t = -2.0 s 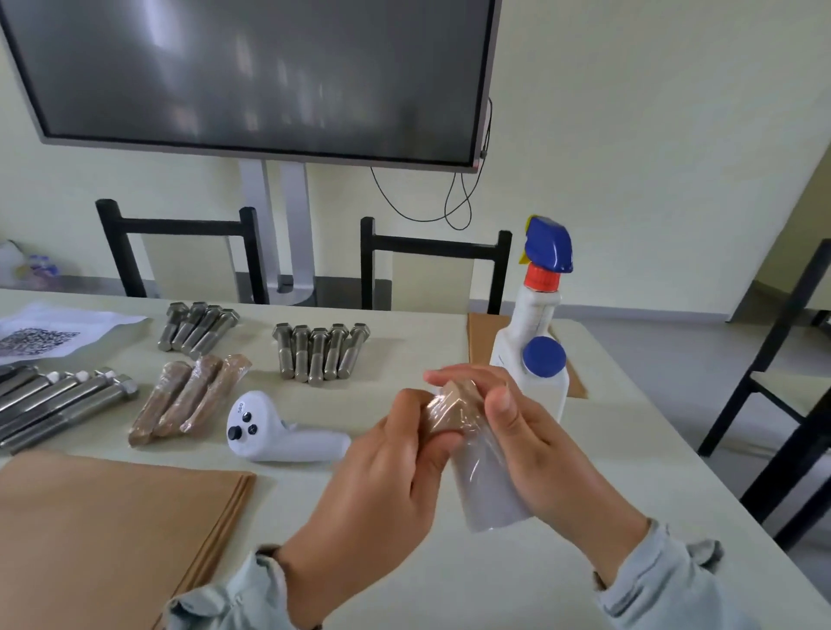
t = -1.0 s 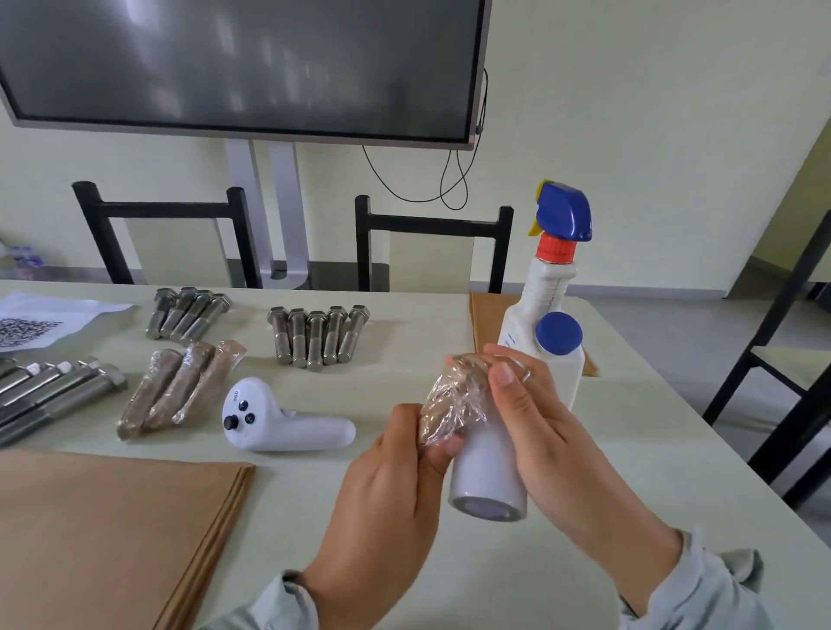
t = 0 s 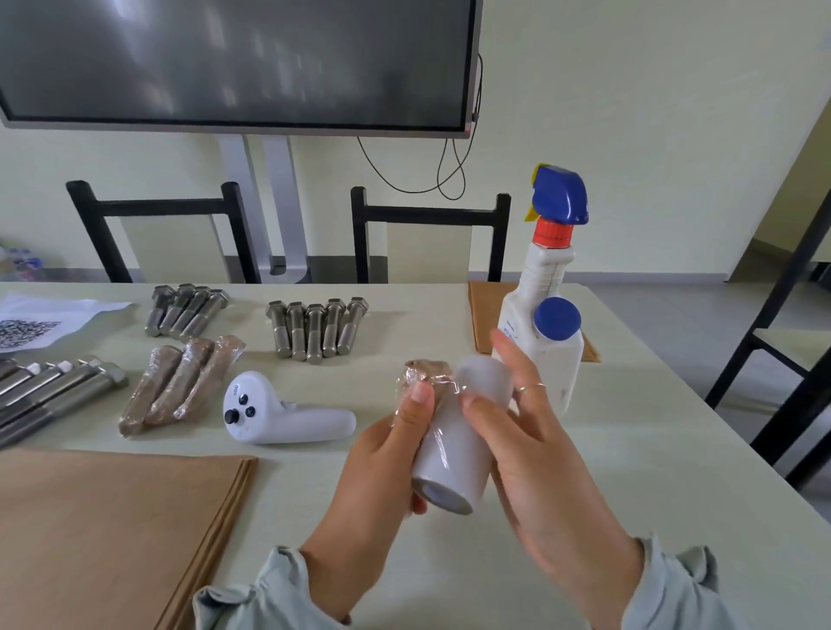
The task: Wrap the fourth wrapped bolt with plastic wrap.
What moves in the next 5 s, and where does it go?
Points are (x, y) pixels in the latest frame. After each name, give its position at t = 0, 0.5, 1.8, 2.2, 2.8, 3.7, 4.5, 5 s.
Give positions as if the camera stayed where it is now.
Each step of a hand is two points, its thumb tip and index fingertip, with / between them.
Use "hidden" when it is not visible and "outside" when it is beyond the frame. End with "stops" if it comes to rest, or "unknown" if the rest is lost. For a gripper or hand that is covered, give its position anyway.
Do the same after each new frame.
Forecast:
bolt wrapped in brown paper and film: (423, 396) (405, 439) (422, 483) (428, 446) (401, 475) (430, 489) (429, 469) (428, 467)
roll of plastic wrap: (462, 435) (468, 451) (477, 500) (472, 454) (473, 390) (463, 417) (463, 444) (465, 454)
left hand: (432, 388)/(452, 447) (405, 387)/(428, 442) (421, 379)/(491, 484) (431, 393)/(454, 395) (359, 370)/(428, 443) (390, 385)/(466, 417) (404, 388)/(460, 403) (420, 401)/(455, 403)
right hand: (452, 396)/(478, 324) (441, 402)/(438, 362) (425, 465)/(407, 430) (410, 441)/(417, 435) (456, 375)/(452, 325) (443, 408)/(439, 369) (449, 402)/(432, 367) (470, 391)/(443, 369)

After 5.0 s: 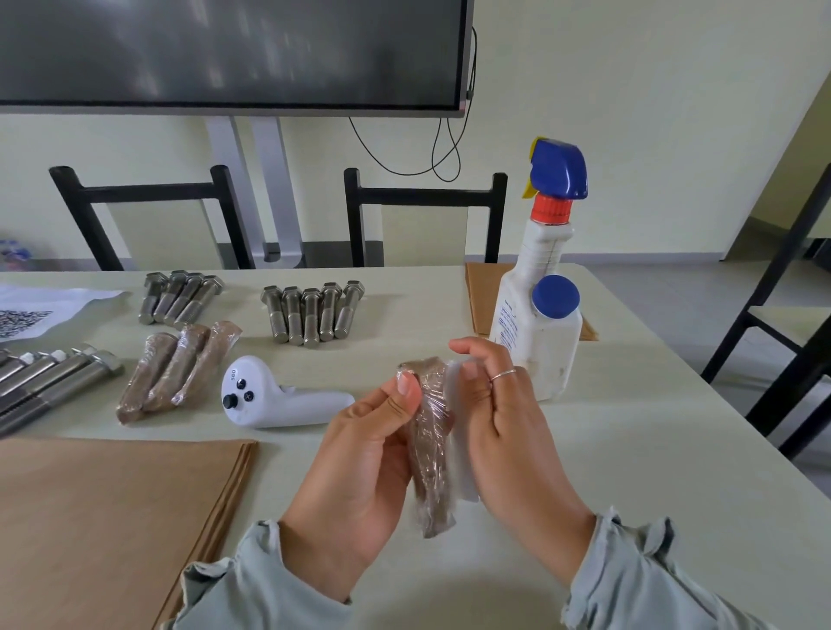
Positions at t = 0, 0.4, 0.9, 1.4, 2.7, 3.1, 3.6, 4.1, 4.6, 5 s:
bolt wrapped in brown paper and film: (430, 444) (436, 443) (419, 439) (429, 440) (412, 419) (413, 406) (421, 402) (420, 404) (434, 399) (430, 405)
roll of plastic wrap: (466, 431) (471, 435) (472, 435) (468, 434) (470, 430) (483, 402) (474, 382) (479, 379) (472, 380) (477, 401)
left hand: (420, 379)/(456, 382) (421, 372)/(469, 375) (435, 385)/(452, 383) (410, 368)/(455, 391) (398, 372)/(435, 376) (419, 390)/(429, 388) (413, 389)/(442, 395) (439, 411)/(448, 395) (435, 399)/(461, 392) (443, 390)/(468, 388)
right hand: (471, 369)/(443, 348) (462, 373)/(444, 343) (457, 374)/(478, 325) (464, 373)/(451, 364) (463, 369)/(474, 330) (461, 366)/(479, 344) (441, 380)/(486, 316) (446, 375)/(489, 312) (447, 367)/(477, 318) (464, 366)/(482, 342)

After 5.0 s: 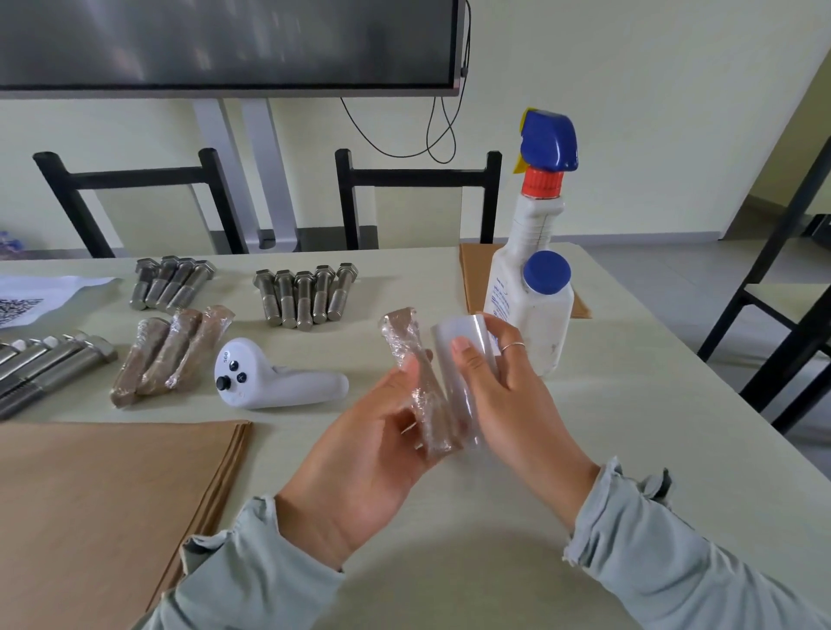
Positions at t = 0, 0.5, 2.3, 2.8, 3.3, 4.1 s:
bolt wrapped in brown paper and film: (419, 381) (421, 381) (402, 368) (430, 372) (392, 353) (335, 402)
roll of plastic wrap: (467, 377) (467, 361) (444, 415) (444, 424) (444, 432) (464, 386)
left hand: (432, 365)/(458, 363) (431, 390)/(450, 377) (428, 365)/(406, 397) (458, 379)/(427, 388) (439, 354)/(431, 398) (396, 390)/(411, 405)
right hand: (455, 342)/(472, 318) (442, 351)/(473, 291) (413, 372)/(429, 353) unknown

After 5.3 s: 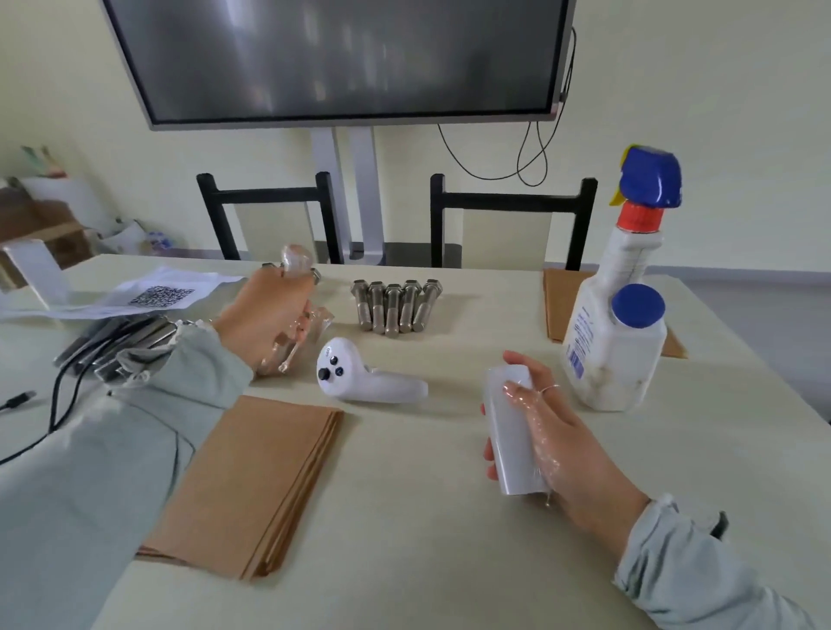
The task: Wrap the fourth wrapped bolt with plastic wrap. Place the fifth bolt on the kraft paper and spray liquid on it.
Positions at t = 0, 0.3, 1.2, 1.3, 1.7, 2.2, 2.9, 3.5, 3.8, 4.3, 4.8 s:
bolt wrapped in brown paper and film: (288, 288) (286, 315) (289, 336) stops
roll of plastic wrap: (514, 430) (512, 430) (460, 403) (456, 403) (463, 413) (445, 401) (401, 381) (352, 404) (372, 446) (376, 469) (361, 472)
left hand: (312, 271)/(307, 298) (287, 317)/(273, 310) (476, 386)/(464, 367) (466, 385)/(457, 363) (477, 408)/(470, 368) (448, 364)/(468, 376) (397, 345)/(431, 356) (355, 378)/(399, 387) (392, 415)/(404, 425) (385, 422)/(377, 440) (393, 465)/(395, 427)
right hand: (500, 381)/(495, 355) (499, 379)/(494, 354) (508, 381)/(500, 384) (506, 404)/(494, 401) (519, 378)/(504, 406) (567, 367)/(555, 386) (584, 361)/(565, 379) (616, 378)/(607, 406) (645, 421)/(656, 457) (648, 451)/(633, 434) (648, 452)/(625, 472)

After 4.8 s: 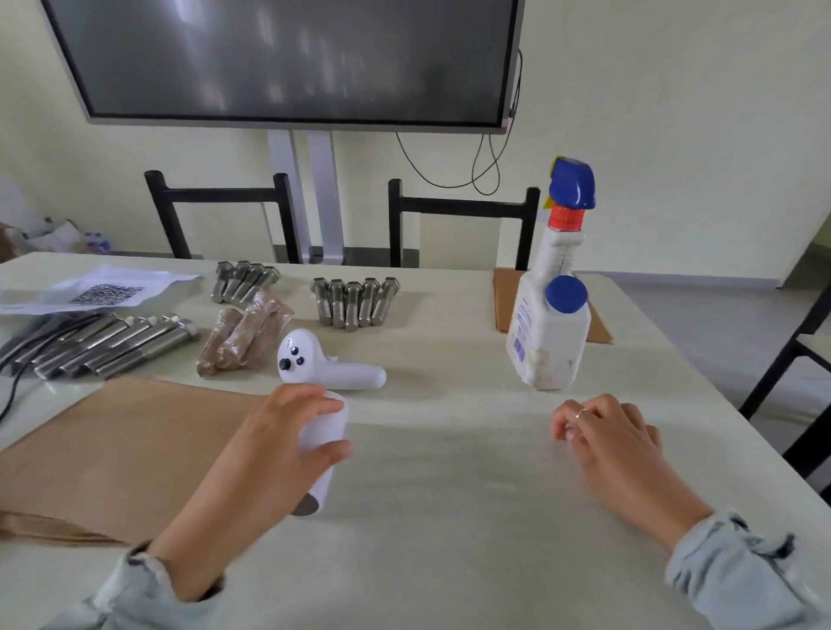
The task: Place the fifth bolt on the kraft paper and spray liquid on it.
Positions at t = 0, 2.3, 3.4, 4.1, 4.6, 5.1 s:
roll of plastic wrap: (318, 452) (287, 445) stops
sheet of kraft paper: (136, 455) hidden (437, 470) (446, 485) stops
steel hex bolt: (384, 300) (384, 300) (384, 300) (384, 300) (391, 285) (397, 271)
right hand: (575, 421)/(555, 438) (565, 424)/(559, 450) (579, 413)/(554, 429) (520, 378)/(502, 381) (503, 385)/(480, 372) (508, 389)/(494, 373)

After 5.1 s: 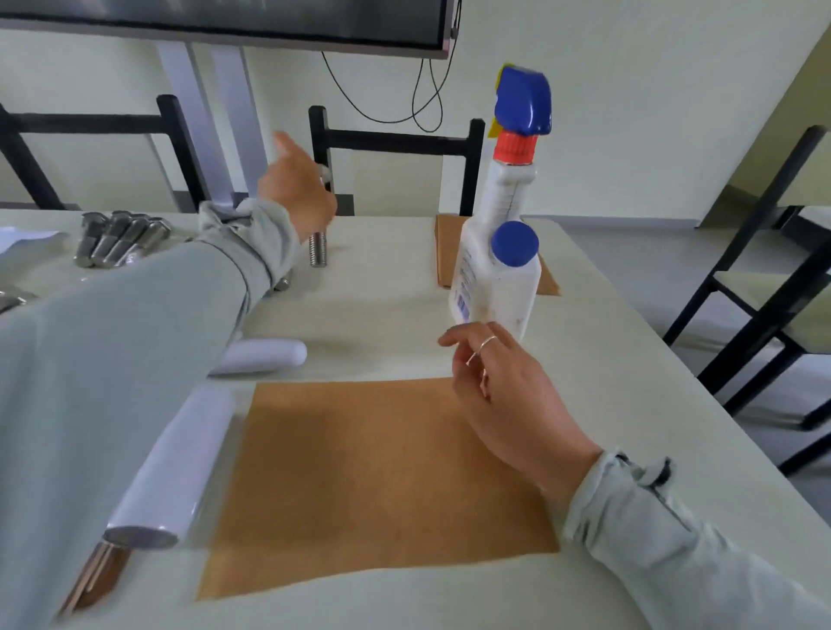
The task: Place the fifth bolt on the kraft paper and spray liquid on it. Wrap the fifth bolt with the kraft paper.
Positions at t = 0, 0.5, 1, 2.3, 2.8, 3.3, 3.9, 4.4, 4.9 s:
sheet of kraft paper: (377, 478) (377, 478) (377, 478) (377, 478) (377, 478) (374, 438) (366, 440) (381, 426) (381, 425)
steel hex bolt: (318, 221) (389, 421) (389, 460) (383, 455) (383, 455) (383, 455) hidden hidden hidden
white spray bottle with blue nozzle: (499, 226) (499, 226) (489, 232) (684, 449) (519, 222) (500, 227) stops
left hand: (309, 190)/(298, 155) (379, 412)/(368, 398) (377, 471)/(377, 434) (368, 585)/(319, 515) (368, 556)/(331, 494) (376, 483)/(335, 471) (312, 440)/(296, 413) (351, 499)/(349, 486) (366, 456)/(345, 476)
right hand: (452, 360)/(434, 343) (504, 173)/(593, 128) (468, 148)/(484, 138) (522, 443)/(516, 410) (472, 127)/(484, 116) (474, 147)/(495, 155) (427, 402)/(440, 405) (418, 414)/(431, 417) (433, 401)/(433, 338)

